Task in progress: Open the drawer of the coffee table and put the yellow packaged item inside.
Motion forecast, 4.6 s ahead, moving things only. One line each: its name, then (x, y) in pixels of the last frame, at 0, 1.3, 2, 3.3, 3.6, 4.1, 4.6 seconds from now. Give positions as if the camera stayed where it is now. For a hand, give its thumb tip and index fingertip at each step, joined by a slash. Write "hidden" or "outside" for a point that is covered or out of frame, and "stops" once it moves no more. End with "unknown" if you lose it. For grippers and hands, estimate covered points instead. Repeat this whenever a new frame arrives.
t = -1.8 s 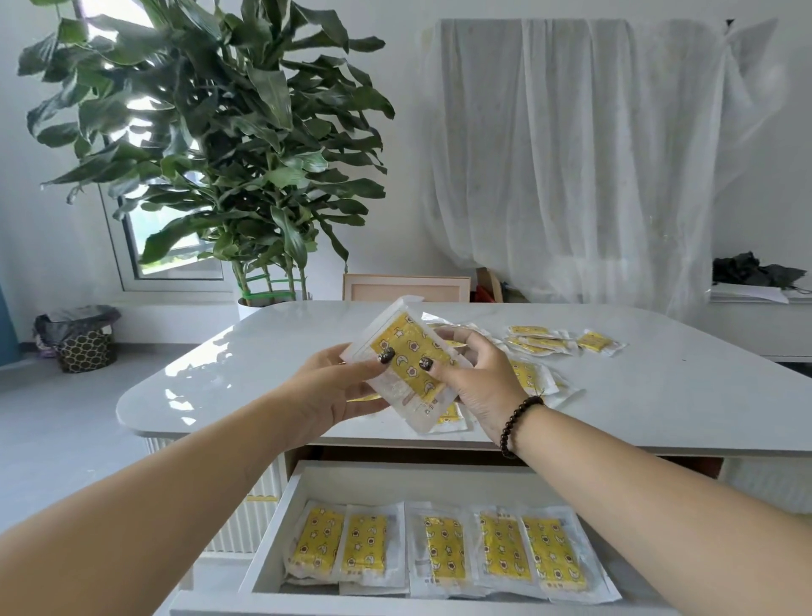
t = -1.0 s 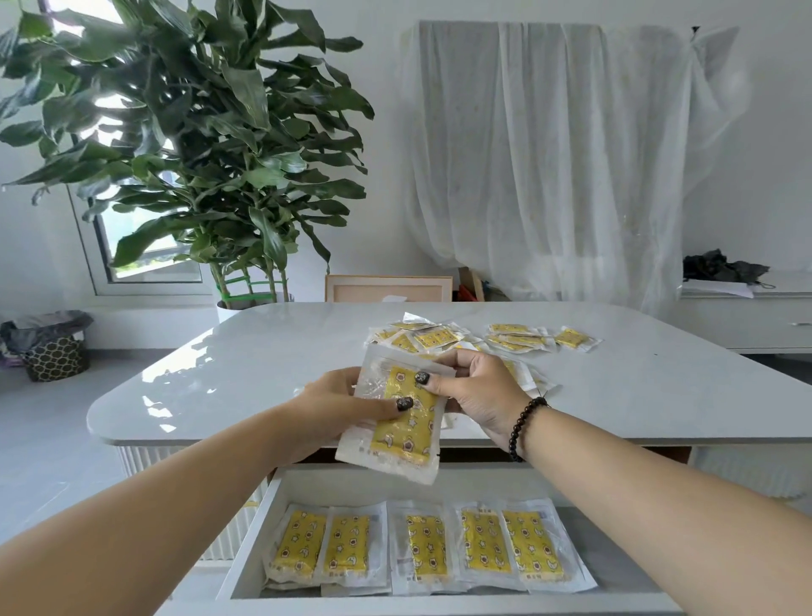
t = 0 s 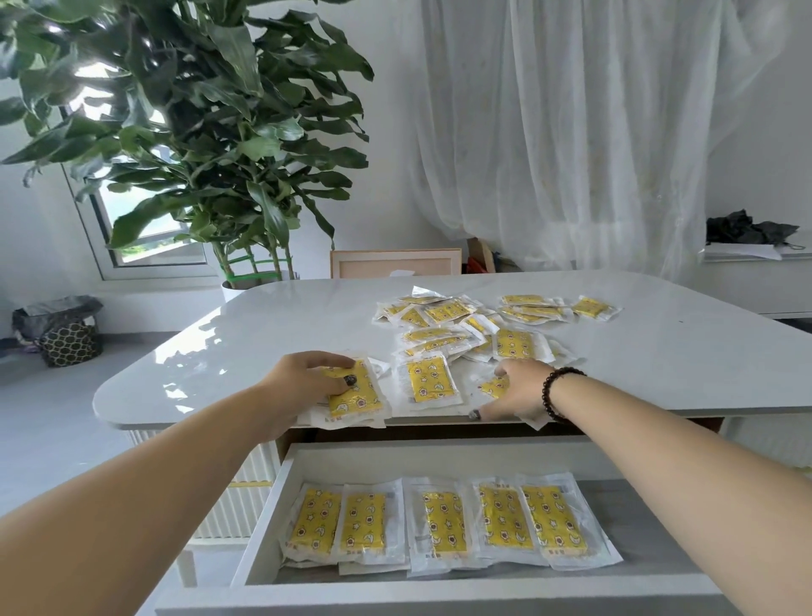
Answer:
yellow packets in clear wrappers: (351, 391) (355, 428) (368, 400) (419, 450) (444, 447) (513, 492) (530, 509)
yellow packet in clear wrapper: (495, 385) (427, 387) (374, 364) (424, 429) (449, 424) (536, 424) (637, 492)
left hand: (350, 385)/(358, 367) (355, 422)/(367, 416) (360, 356)/(376, 367) (424, 418)/(418, 410) (449, 399)/(444, 407) (526, 443)/(502, 444) (524, 503)/(534, 489)
right hand: (471, 417)/(496, 374) (441, 387)/(450, 396) (451, 411)/(388, 392) (496, 408)/(456, 386) (449, 421)/(458, 405) (535, 404)/(527, 394) (629, 499)/(645, 497)

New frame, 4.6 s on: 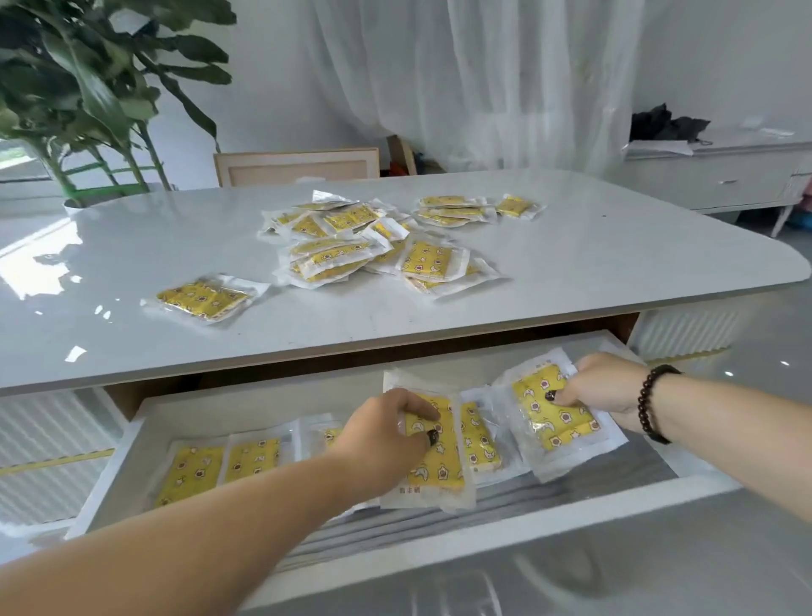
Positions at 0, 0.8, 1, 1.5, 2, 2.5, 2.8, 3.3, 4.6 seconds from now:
yellow packets in clear wrappers: (433, 445) (436, 419) (470, 402) (493, 394) (568, 413) (568, 421) (568, 420) (557, 427) (557, 427)
yellow packet in clear wrapper: (553, 406) (518, 423) stops
yellow packet in clear wrapper: (203, 300) (203, 300) (203, 300) (203, 300) (203, 300) (203, 300) (203, 300) (203, 300) (312, 259)
left hand: (431, 432)/(443, 416) (443, 415)/(394, 373) (472, 402)/(431, 383) (459, 394)/(453, 397) (457, 410)/(474, 404) (459, 408)/(476, 401) (452, 409)/(466, 403) (370, 341)/(387, 337) (291, 263)/(274, 242)
right hand: (545, 408)/(560, 403) (512, 398)/(541, 398) (483, 365)/(483, 384) (492, 387)/(485, 374) (563, 409)/(559, 403) (562, 413)/(575, 395) (566, 399)/(573, 387) (455, 344)/(473, 350) (413, 255)/(455, 249)

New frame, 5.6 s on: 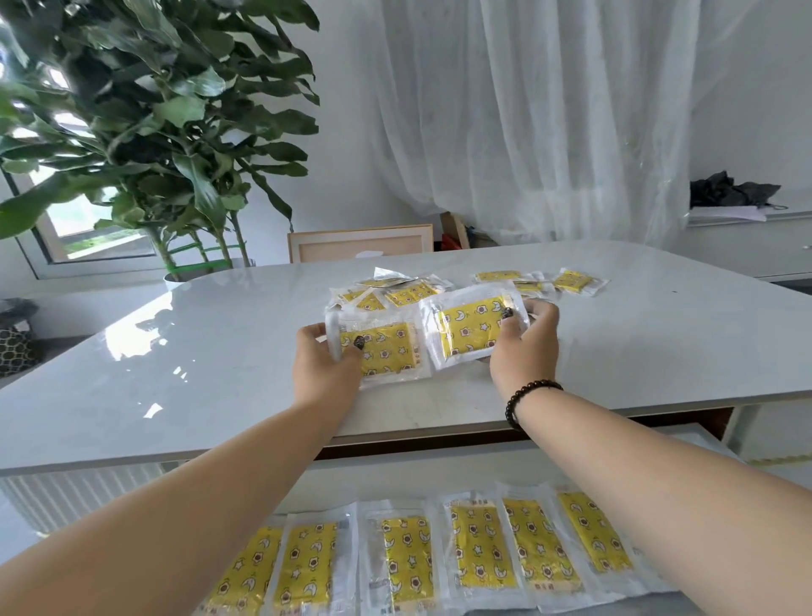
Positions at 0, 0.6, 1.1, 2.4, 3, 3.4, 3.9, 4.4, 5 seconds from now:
yellow packet in clear wrapper: (379, 349) (400, 358) (408, 361) (331, 336) (325, 338) (322, 350) (301, 416) (326, 581) (350, 536)
yellow packet in clear wrapper: (475, 325) (422, 357) (418, 354) hidden hidden hidden hidden hidden hidden
yellow packets in clear wrappers: (525, 362) (525, 362) (525, 362) (446, 320) (394, 355) (424, 337) (415, 286) hidden (365, 364)
left hand: (350, 342)/(332, 323) (406, 352)/(375, 330) (409, 363)/(394, 335) (307, 348)/(302, 339) (302, 354)/(297, 342) (287, 364)/(288, 306) (263, 413)/(289, 394) (281, 440)/(337, 504) (301, 483)/(320, 462)
right hand: (517, 313)/(524, 300) (453, 340)/(461, 335) (426, 370)/(439, 340) (438, 335)/(453, 320) (399, 361)/(426, 347) (447, 353)/(449, 346) (452, 304)/(430, 277) (406, 344)/(354, 274) (394, 356)/(412, 337)

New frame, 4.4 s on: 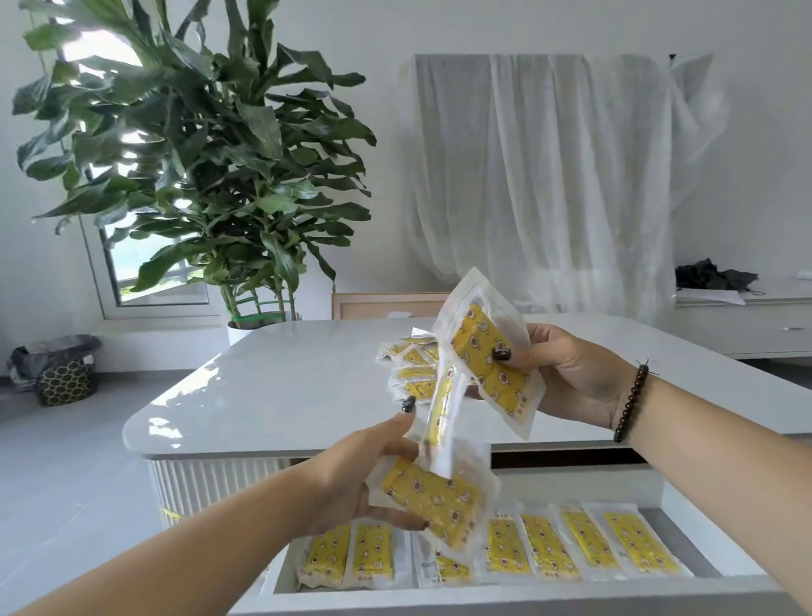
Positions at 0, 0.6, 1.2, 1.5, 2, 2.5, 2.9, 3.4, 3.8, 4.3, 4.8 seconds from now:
yellow packet in clear wrapper: (431, 500) (439, 483) (453, 502) (451, 448) (428, 371) (425, 415) (406, 400) (412, 398) (415, 402) stops
yellow packets in clear wrappers: (490, 358) (462, 383) (444, 420) (447, 379) (471, 356) (452, 372) (449, 353) (470, 376) (466, 388) (470, 392) (472, 375)
left hand: (418, 419)/(436, 461) (418, 447)/(424, 440) (447, 483)/(445, 461) (438, 431)/(445, 407) (435, 385)/(415, 347) (431, 399)/(430, 381) (396, 391)/(407, 371) (409, 386)/(409, 367) (413, 395)/(412, 372) (415, 394)/(420, 362) (413, 388)/(445, 352)
right hand: (500, 368)/(468, 343) (463, 385)/(468, 377) (443, 413)/(467, 379) (432, 384)/(457, 367) (459, 356)/(465, 362) (447, 367)/(456, 367) (450, 350)/(455, 339) (466, 374)/(485, 357) (458, 386)/(477, 377) (456, 379)/(477, 378) (478, 359)/(475, 360)

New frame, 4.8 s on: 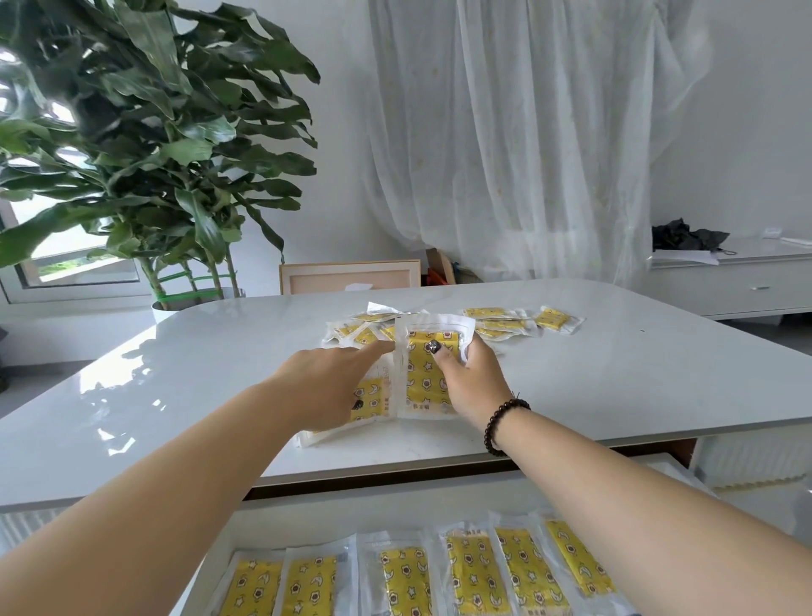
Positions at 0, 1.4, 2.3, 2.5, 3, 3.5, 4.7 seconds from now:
yellow packet in clear wrapper: (364, 400) (471, 532) (504, 584) (505, 586) (503, 588) (493, 587) (334, 551)
yellow packets in clear wrappers: (431, 368) (640, 520) (672, 515) (658, 538) hidden hidden (663, 548)
left hand: (355, 386)/(397, 336) (454, 523)/(471, 474) (508, 567)/(505, 519) (507, 571)/(504, 526) (503, 574)/(500, 535) (496, 572)/(489, 513) (300, 541)/(309, 531)
right hand: (440, 343)/(437, 345) (628, 518)/(635, 502) (671, 516)/(679, 497) (664, 532)/(677, 519) (591, 536)/(616, 509) (600, 579)/(637, 574) (355, 539)/(360, 542)

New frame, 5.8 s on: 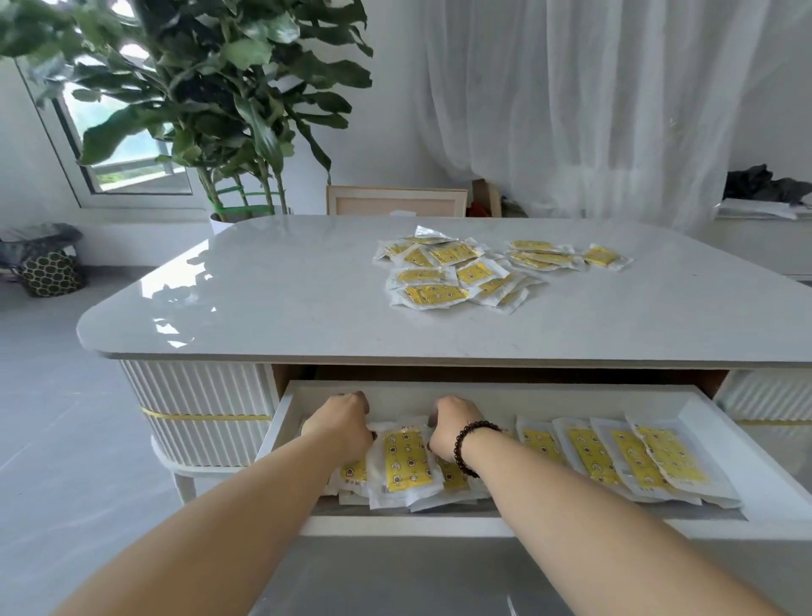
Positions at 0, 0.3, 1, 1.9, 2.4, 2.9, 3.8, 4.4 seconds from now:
yellow packet in clear wrapper: (434, 295) (434, 295) (434, 295) (439, 291) (430, 300) (425, 289) (419, 294) (428, 276)
yellow packet in clear wrapper: (475, 273) (475, 273) (475, 273) (475, 272) (474, 275) (492, 274) (442, 296) (433, 286)
left hand: (365, 430)/(363, 408) (391, 388)/(394, 378) (418, 326)/(415, 318) (427, 300)/(404, 294) (421, 292)/(392, 284) (412, 288)/(403, 278) (438, 307)/(430, 286) (436, 281)/(432, 271)
right hand: (443, 436)/(433, 425) (440, 405)/(438, 401) (515, 330)/(503, 330) (483, 284)/(487, 290) (499, 278)/(498, 289) (512, 277)/(542, 266) (470, 291)/(465, 280) (448, 290)/(453, 283)

